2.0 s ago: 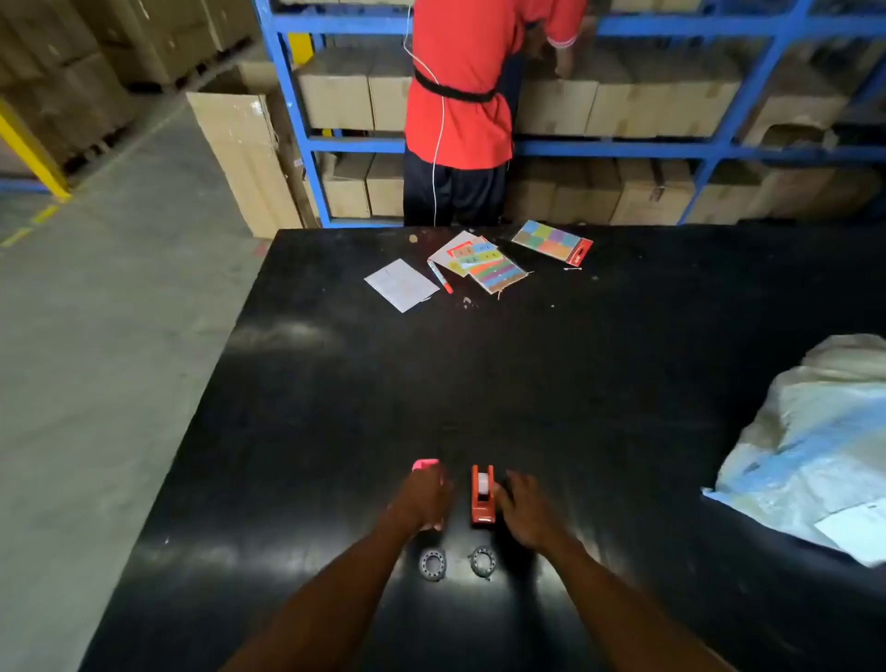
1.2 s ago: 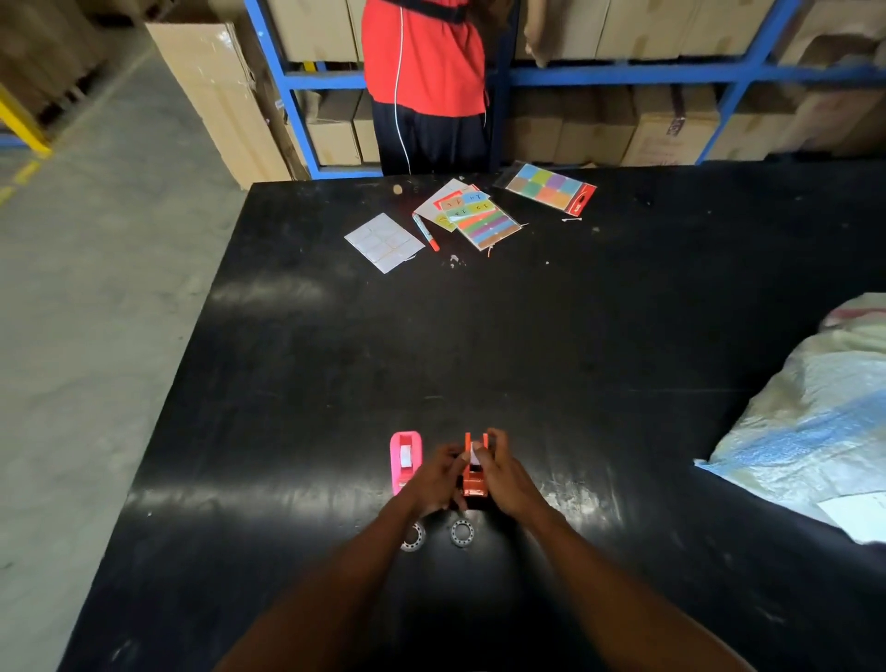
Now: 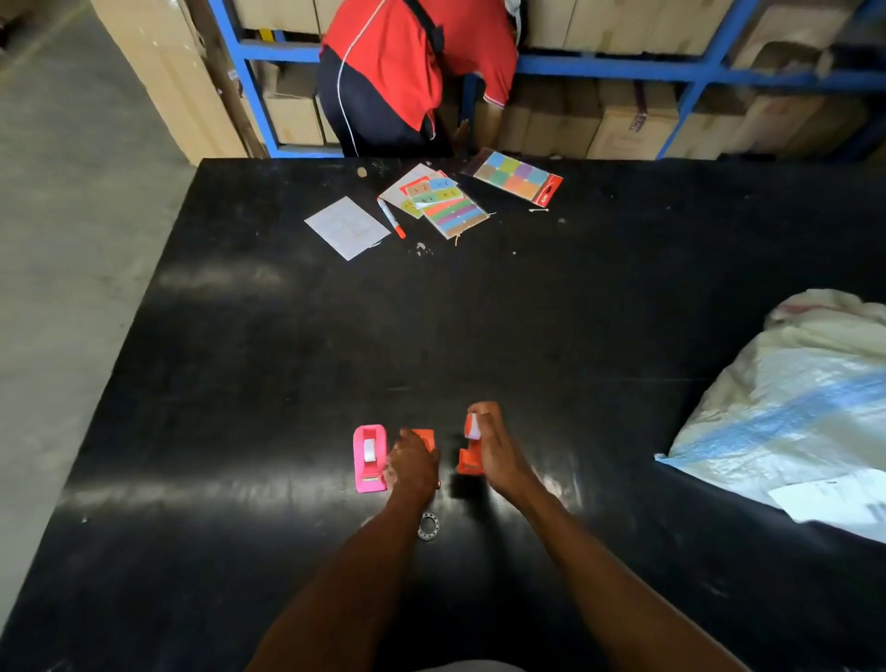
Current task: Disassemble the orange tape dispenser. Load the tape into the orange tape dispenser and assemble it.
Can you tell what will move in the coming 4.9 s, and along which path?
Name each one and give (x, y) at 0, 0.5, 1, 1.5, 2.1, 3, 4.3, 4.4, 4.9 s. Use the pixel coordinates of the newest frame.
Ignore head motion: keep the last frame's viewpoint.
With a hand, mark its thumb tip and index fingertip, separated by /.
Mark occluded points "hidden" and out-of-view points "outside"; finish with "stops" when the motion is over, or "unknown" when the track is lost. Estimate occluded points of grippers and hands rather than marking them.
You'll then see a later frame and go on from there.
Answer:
orange tape dispenser body: (472, 448) (473, 452) (478, 473) (514, 487) (506, 470) (502, 463) (481, 495) stops
orange dispenser side cover: (422, 442) (420, 445) (427, 491) stops
small clear tape roll: (472, 425) (468, 430) (470, 451) (457, 465) (476, 506) stops
small clear tape roll: (428, 525) (428, 525) (428, 525) (428, 525) hidden hidden (452, 485) (455, 485) (458, 476)
left hand: (436, 446)/(400, 433) (436, 444)/(401, 441) (473, 469)/(475, 455) (460, 481)/(455, 473) (488, 518)/(473, 502) (468, 521)/(461, 490) (468, 504)/(446, 484) (471, 508)/(450, 486) (464, 498)/(459, 473)
right hand: (477, 411)/(463, 414) (478, 411)/(459, 415) (483, 435)/(468, 432) (521, 452)/(505, 447) (512, 438)/(496, 429) (509, 435)/(495, 426) (482, 468)/(469, 456) stops

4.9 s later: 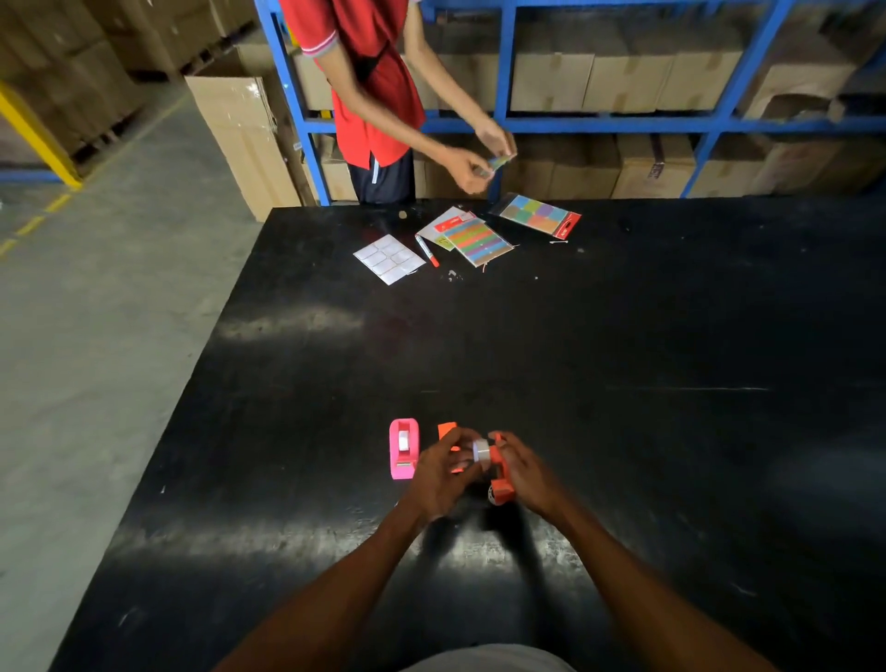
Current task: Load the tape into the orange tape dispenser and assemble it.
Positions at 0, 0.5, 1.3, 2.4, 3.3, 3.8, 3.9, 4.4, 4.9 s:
orange tape dispenser body: (500, 470) (504, 461) (502, 455) (518, 441) (510, 430) (493, 439) (489, 440) (465, 433) (452, 418)
orange dispenser side cover: (448, 439) (448, 439) (448, 439) (451, 437) (490, 417) (476, 433) (471, 435) (450, 428) (437, 412)
small clear tape roll: (480, 450) (482, 444) (483, 440) (515, 424) (507, 414) (489, 420) (485, 420) (463, 414) (450, 399)
left hand: (485, 464)/(481, 444) (481, 452)/(482, 436) (483, 458)/(477, 431) (446, 432)/(433, 420) (496, 414)/(497, 414) (480, 420)/(486, 423) (476, 420)/(482, 424) (454, 416)/(461, 419) (442, 403)/(453, 408)
right hand: (499, 443)/(487, 436) (504, 434)/(491, 429) (500, 426)/(485, 429) (523, 415)/(507, 411) (516, 404)/(500, 406) (498, 406)/(481, 410) (493, 407)/(477, 411) (472, 401)/(456, 404) (473, 392)/(475, 378)

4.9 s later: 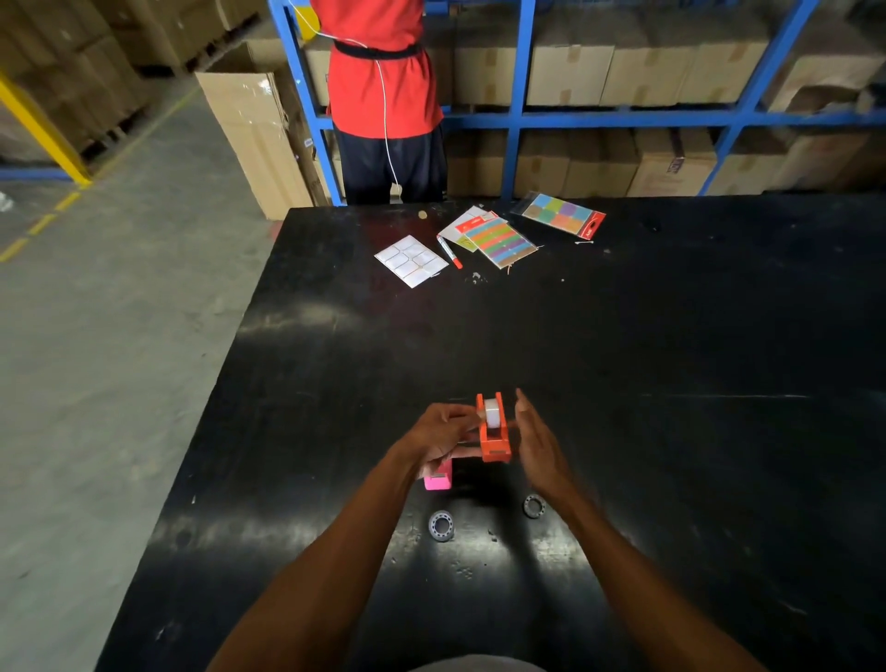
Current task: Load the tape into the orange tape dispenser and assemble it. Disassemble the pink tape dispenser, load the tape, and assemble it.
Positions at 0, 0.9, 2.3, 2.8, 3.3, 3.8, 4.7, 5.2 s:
orange tape dispenser body: (496, 432) (499, 455) (496, 460) (501, 448) stops
orange dispenser side cover: (483, 428) (488, 452) (487, 460) (490, 453) (493, 446) stops
pink tape dispenser: (439, 468) (439, 468) (439, 468) (439, 468) (432, 452) stops
small clear tape roll: (493, 413) (498, 439) stops
small clear tape roll: (437, 449) (437, 449) (437, 449) (437, 449) (436, 447) (436, 444) (465, 506) (465, 516)
left hand: (486, 417)/(496, 422) (489, 447)/(499, 442) (469, 437)/(479, 441) (418, 454)/(415, 423) (435, 491)/(435, 428) (439, 474)/(436, 425) (421, 468)/(424, 466) (412, 467)/(416, 463)
right hand: (517, 406)/(516, 390) (485, 474)/(493, 465) (472, 484)/(506, 449) (465, 452)/(470, 440) (436, 451)/(435, 431) (439, 449)/(436, 436) (459, 514)/(468, 501) (430, 547)/(460, 501)

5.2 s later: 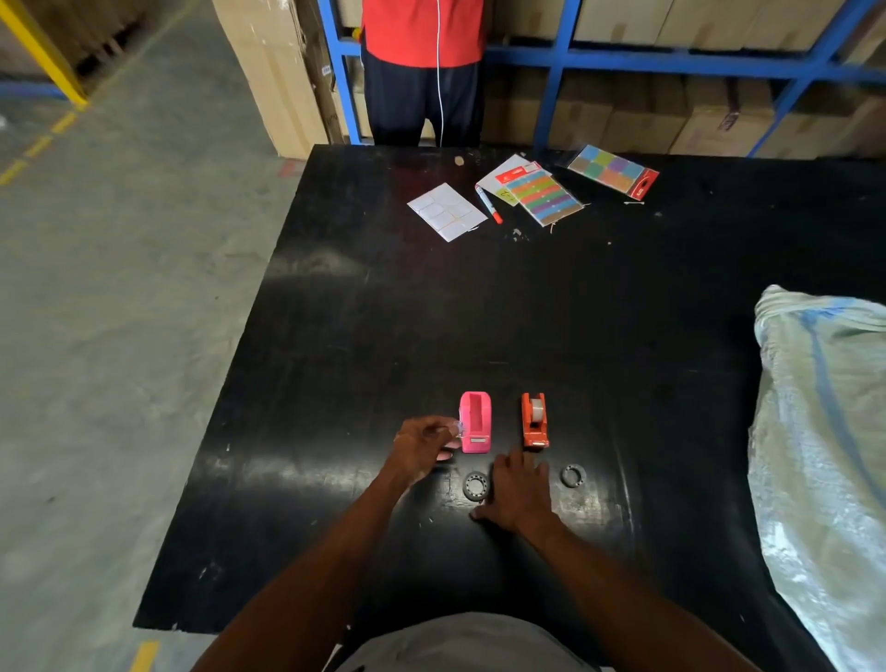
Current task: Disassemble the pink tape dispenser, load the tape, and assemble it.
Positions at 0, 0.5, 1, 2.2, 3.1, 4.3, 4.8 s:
small clear tape roll: (506, 482) (506, 492) (505, 501) stops
small clear tape roll: (476, 486) (475, 485) (480, 440) (470, 430) (479, 412) stops
left hand: (456, 431)/(460, 428) (448, 434)/(452, 432) (465, 435)/(469, 437) (457, 439)/(461, 432) (470, 425)/(465, 393) stops
right hand: (470, 510)/(499, 466) (479, 484)/(495, 470) (494, 437)/(481, 429) (462, 450)/(471, 416) (474, 420)/(480, 401) (484, 398)/(480, 401) (483, 415)/(484, 421)

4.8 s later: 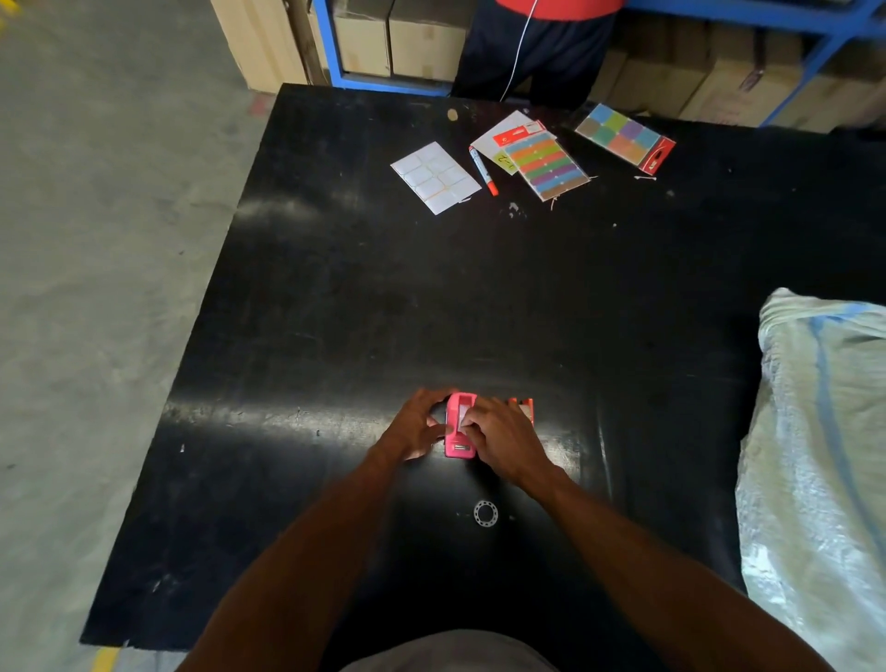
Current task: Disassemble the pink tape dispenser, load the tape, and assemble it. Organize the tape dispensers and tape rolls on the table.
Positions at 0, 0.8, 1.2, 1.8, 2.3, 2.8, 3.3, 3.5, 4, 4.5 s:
orange tape dispenser body: (525, 412) (525, 412) (525, 412) (521, 431) stops
orange dispenser side cover: (512, 402) (512, 402) (512, 402) (514, 430) stops
left hand: (447, 431)/(453, 395) (448, 435)/(453, 395) (454, 434)/(452, 392) (506, 427)/(515, 417) (518, 426)/(518, 403) (512, 443)/(518, 405) (517, 438)/(517, 411) (518, 439)/(519, 409) (522, 441)/(516, 412) (517, 442)/(513, 413)
right hand: (465, 427)/(467, 432) (468, 471)/(465, 467) (469, 476)/(457, 463) (542, 440)/(531, 417) (519, 432)/(520, 406) (526, 433)/(524, 418) (531, 417)/(536, 421) (533, 416)/(533, 417) (535, 463)/(539, 464) (529, 473)/(528, 468)

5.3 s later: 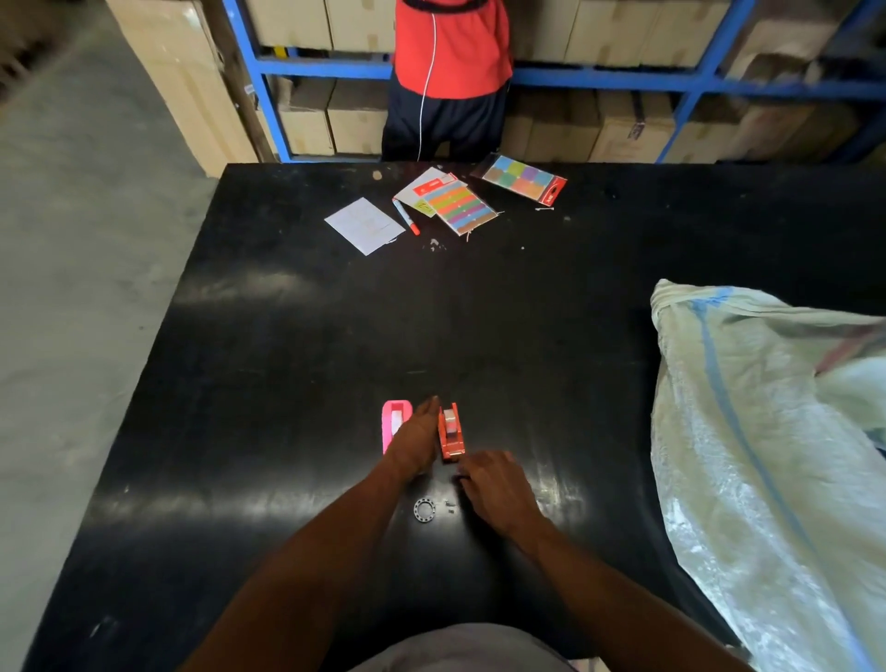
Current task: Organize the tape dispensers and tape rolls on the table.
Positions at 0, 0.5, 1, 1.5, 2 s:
small clear tape roll: hidden (488, 474) (487, 485) (403, 503) (358, 438)
small clear tape roll: (424, 510) (424, 510) (427, 508) (363, 500) (327, 437)
left hand: (448, 405)/(450, 407) (453, 412)/(467, 423) (442, 512)/(442, 482) (363, 500)/(362, 486) (319, 442)/(322, 425)
right hand: (467, 485)/(466, 477) (496, 491)/(489, 468) (489, 491)/(483, 481) (395, 507)/(394, 490) (360, 443)/(353, 438)

